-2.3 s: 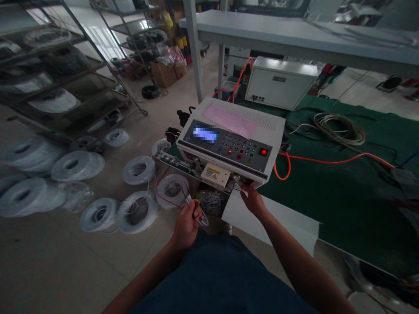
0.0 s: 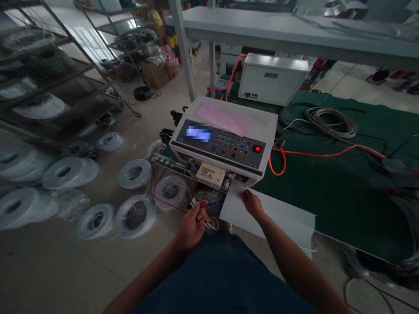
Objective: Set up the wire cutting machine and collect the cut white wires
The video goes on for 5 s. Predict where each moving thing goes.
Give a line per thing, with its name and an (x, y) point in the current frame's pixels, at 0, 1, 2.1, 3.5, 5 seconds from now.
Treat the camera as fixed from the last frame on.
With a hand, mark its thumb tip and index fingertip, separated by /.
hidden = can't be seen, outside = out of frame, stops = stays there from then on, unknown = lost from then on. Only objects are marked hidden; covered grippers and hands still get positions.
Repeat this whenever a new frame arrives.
cut white wire: hidden hidden (262, 211) (288, 236) hidden
left hand: (199, 202)/(206, 203) (209, 204)/(216, 208) (196, 204)/(200, 209) (197, 205)/(202, 211) (199, 206)/(204, 211)
right hand: (243, 195)/(242, 197) (217, 219)/(218, 227) (236, 191)/(235, 191) (240, 194)/(239, 196) (234, 195)/(231, 195)

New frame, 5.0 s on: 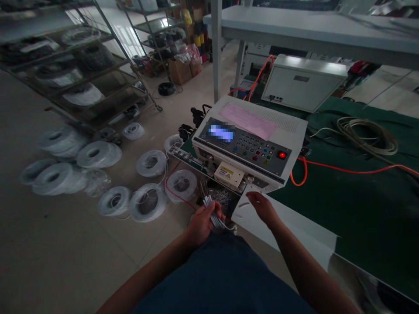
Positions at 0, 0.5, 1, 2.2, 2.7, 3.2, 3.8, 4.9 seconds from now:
bundle of cut white wires: (211, 211) (213, 214) (211, 214) (210, 213) (214, 210) (221, 213) (216, 212) (210, 214)
cut white wire: hidden (249, 194) (294, 236) (301, 251) (292, 246) (259, 237) (232, 221) hidden
left hand: (216, 202)/(220, 208) (216, 204)/(219, 209) (214, 203)/(217, 208) (213, 202)/(216, 208) (217, 199)/(221, 200) (226, 205)/(230, 205) (219, 203)/(223, 206) (212, 202)/(215, 206)
right hand: (248, 198)/(245, 197) (248, 195)/(245, 190) (250, 195)/(249, 195) (251, 195)/(250, 197) (259, 205)/(257, 207) (254, 229)/(251, 240) (230, 216)/(229, 223) (251, 196)/(250, 198)

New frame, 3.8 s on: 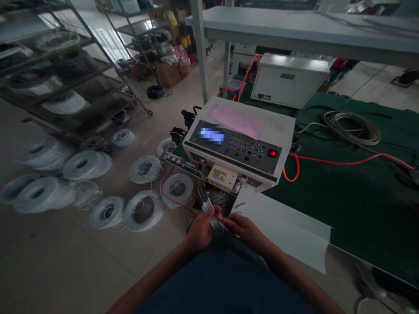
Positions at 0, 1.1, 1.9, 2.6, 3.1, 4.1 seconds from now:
cut white wire: hidden (301, 241) (285, 234) (269, 241) (282, 226) hidden
right hand: (227, 219)/(226, 226) (247, 196)/(246, 197) (247, 196)/(246, 198) (257, 202)/(257, 205) (285, 229)/(286, 235) (252, 198)/(251, 193)

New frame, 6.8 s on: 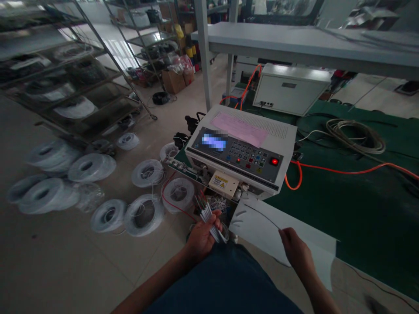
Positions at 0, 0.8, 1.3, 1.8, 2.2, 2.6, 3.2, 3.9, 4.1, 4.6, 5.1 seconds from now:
bundle of cut white wires: (211, 224) (207, 225) (205, 226) (206, 225) (207, 225) (207, 225) (205, 226) (209, 227) (216, 225) (211, 222) (199, 223)
cut white wire: hidden hidden (249, 201) (288, 240) (300, 252) (302, 250) (299, 257) (275, 228) (256, 236) (228, 231) hidden
left hand: (216, 216)/(220, 214) (210, 215)/(212, 216) (208, 217)/(210, 218) (209, 216)/(211, 218) (210, 216)/(211, 218) (209, 217)/(211, 218) (209, 216)/(213, 216) (214, 215)/(216, 220) (220, 216)/(222, 218) (215, 217)/(218, 221) (203, 214)/(205, 217)
right hand: (279, 231)/(281, 237) (250, 209)/(248, 207) (250, 204)/(247, 200) (249, 204)/(248, 206) (250, 205)/(249, 206) (249, 204)/(248, 206) (253, 206)/(252, 208) (275, 229)/(276, 235) (257, 235)/(254, 245) (222, 230)/(223, 239) (244, 183)/(243, 175)

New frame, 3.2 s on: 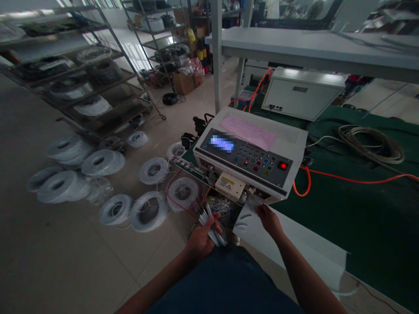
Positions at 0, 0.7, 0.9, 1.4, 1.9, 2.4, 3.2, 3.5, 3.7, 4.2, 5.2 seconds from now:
bundle of cut white wires: (209, 226) (214, 227) (221, 226) (216, 223) (204, 222) (206, 223) (210, 226) (210, 227) (210, 226) (210, 227) (197, 217)
cut white wire: (304, 266) (281, 234) (260, 240) (232, 232) hidden hidden hidden hidden hidden hidden hidden
cut white wire: hidden hidden hidden hidden hidden (305, 239) (294, 247) (289, 245) (291, 247) (305, 260) hidden
left hand: (214, 216)/(218, 216) (220, 216)/(220, 220) (225, 217)/(226, 219) (220, 217)/(223, 222) (209, 214)/(210, 217) (211, 214)/(212, 217) (213, 214)/(215, 219) (214, 215)/(215, 220) (214, 215)/(215, 220) (213, 215)/(215, 219) (202, 209)/(204, 214)
right hand: (258, 210)/(257, 212) (281, 234)/(281, 242) (262, 239)/(259, 249) (227, 231)/(227, 240) (250, 186)/(250, 178) (253, 195)/(251, 187) (257, 209)/(256, 209) (257, 208)/(256, 210) (258, 209)/(257, 211) (268, 213)/(267, 216) (248, 211)/(243, 208)

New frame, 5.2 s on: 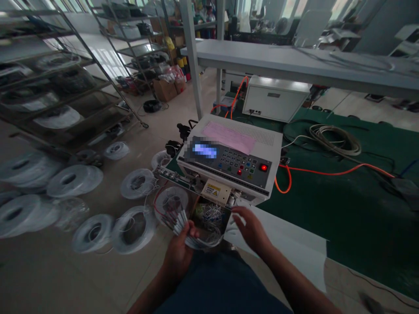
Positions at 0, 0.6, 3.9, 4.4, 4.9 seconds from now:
bundle of cut white wires: (185, 230) (143, 231) (47, 172) (87, 196) (155, 224)
left hand: (189, 221)/(192, 226) (147, 226)/(149, 225) (51, 168)/(54, 166) (53, 171)/(52, 176) (108, 190)/(97, 190)
right hand: (236, 216)/(232, 214) (246, 181)/(250, 175) unknown

